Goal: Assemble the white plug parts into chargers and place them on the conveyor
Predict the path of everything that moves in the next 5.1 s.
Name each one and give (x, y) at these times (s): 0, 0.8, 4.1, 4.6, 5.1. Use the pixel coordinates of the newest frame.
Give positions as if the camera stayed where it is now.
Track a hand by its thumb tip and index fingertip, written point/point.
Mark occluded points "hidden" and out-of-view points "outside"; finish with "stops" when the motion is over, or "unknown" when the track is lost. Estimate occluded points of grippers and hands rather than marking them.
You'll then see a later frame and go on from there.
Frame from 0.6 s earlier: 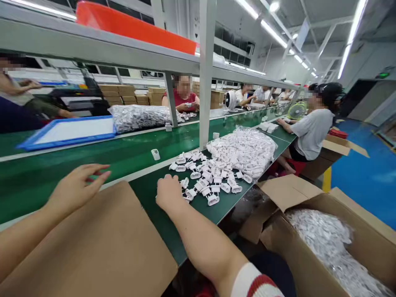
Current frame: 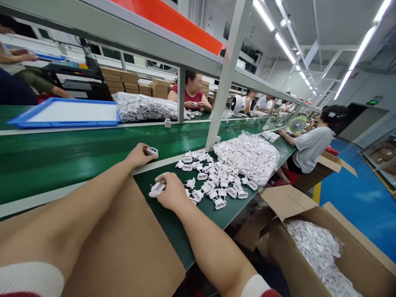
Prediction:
white charger housing: (152, 152) (133, 220) hidden hidden hidden
white two-pin plug cap: (157, 190) (143, 189) hidden hidden hidden
left hand: (157, 157)/(150, 149) (146, 224)/(143, 198) unknown
right hand: (157, 196)/(155, 182) (135, 190)/(140, 185) (164, 179)/(160, 169) (165, 184)/(163, 176) (166, 191)/(164, 180)

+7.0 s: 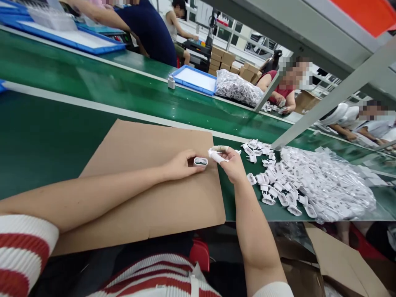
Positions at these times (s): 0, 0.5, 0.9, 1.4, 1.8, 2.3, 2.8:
white charger housing: (200, 163) (192, 157) (192, 159) (192, 159) (201, 161) (188, 111) (179, 110)
white two-pin plug cap: (214, 154) (200, 156) (199, 157) (198, 157) (203, 158) (187, 108) (179, 104)
left hand: (206, 170)/(205, 161) (207, 168)/(200, 164) (205, 167)/(199, 164) (205, 167)/(199, 165) (208, 168)/(205, 164) (192, 114)/(185, 111) (203, 135)/(196, 123)
right hand: (211, 155)/(214, 149) (201, 157)/(200, 156) (201, 159)/(199, 157) (203, 159)/(202, 159) (207, 156)/(214, 142) (237, 164)/(236, 155) unknown

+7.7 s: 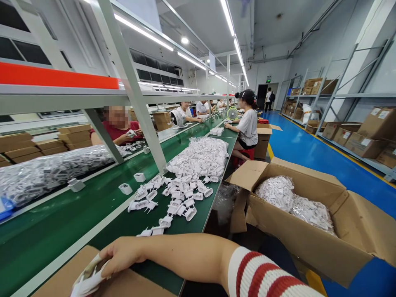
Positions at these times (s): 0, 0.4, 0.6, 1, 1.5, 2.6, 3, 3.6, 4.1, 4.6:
white charger housing: (125, 189) (125, 189) (125, 189) (125, 189) (88, 209) outside outside outside outside outside
white two-pin plug cap: (84, 285) (81, 280) (78, 272) (80, 288) (73, 270) outside outside outside outside outside
right hand: (100, 280)/(86, 280) (94, 279)/(81, 274) (80, 279)/(81, 267) (103, 281)/(98, 283) (95, 270)/(87, 266) outside outside outside outside (143, 235)/(133, 224)

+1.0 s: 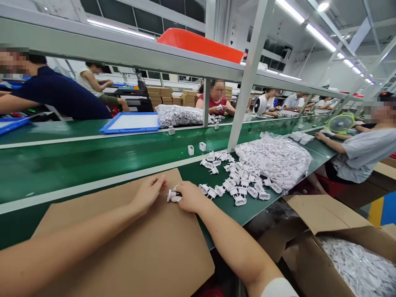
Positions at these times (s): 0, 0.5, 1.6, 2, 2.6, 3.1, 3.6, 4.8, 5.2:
white charger housing: (191, 150) (183, 150) (135, 208) (126, 211) (122, 214) (136, 211) (116, 171) outside outside
white two-pin plug cap: (173, 196) (172, 179) (102, 214) (82, 220) (81, 224) (103, 220) (105, 169) outside outside
white charger housing: (202, 146) (202, 146) (202, 146) (202, 146) (202, 146) (202, 146) (202, 146) (162, 194) (161, 194)
left hand: (167, 173)/(166, 183) (190, 153)/(182, 150) (163, 202)/(161, 201) (162, 203)/(159, 202) (162, 205)/(159, 204) (161, 204)/(157, 204) (126, 169)/(121, 170) (165, 200)/(158, 194) (164, 200)/(163, 194)
right hand: (176, 198)/(174, 197) (175, 189)/(174, 183) (158, 197)/(150, 195) (160, 196)/(152, 195) (165, 194)/(159, 198) (164, 196)/(156, 199) (202, 190)/(200, 178) (174, 188)/(175, 173) (175, 196)/(172, 189)

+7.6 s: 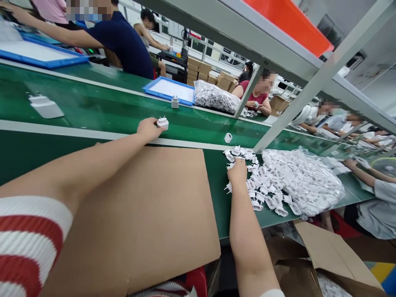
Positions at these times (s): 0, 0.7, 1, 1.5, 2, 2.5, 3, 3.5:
white charger housing: (163, 125) (154, 125) stops
white two-pin plug cap: (162, 120) (152, 119) stops
white charger housing: (228, 138) (228, 138) (217, 133) (199, 170) (170, 175) (169, 172) stops
white two-pin plug cap: hidden (213, 159) (216, 158) (208, 159) (189, 164) stops
left hand: (167, 129)/(161, 126) (206, 133)/(205, 128) (218, 139)/(215, 135) (198, 169)/(197, 161) (192, 174)/(189, 171) stops
right hand: (232, 170)/(233, 160) (212, 161)/(212, 159) (218, 162)/(217, 157) (206, 159)/(205, 155) (193, 167)/(185, 162) stops

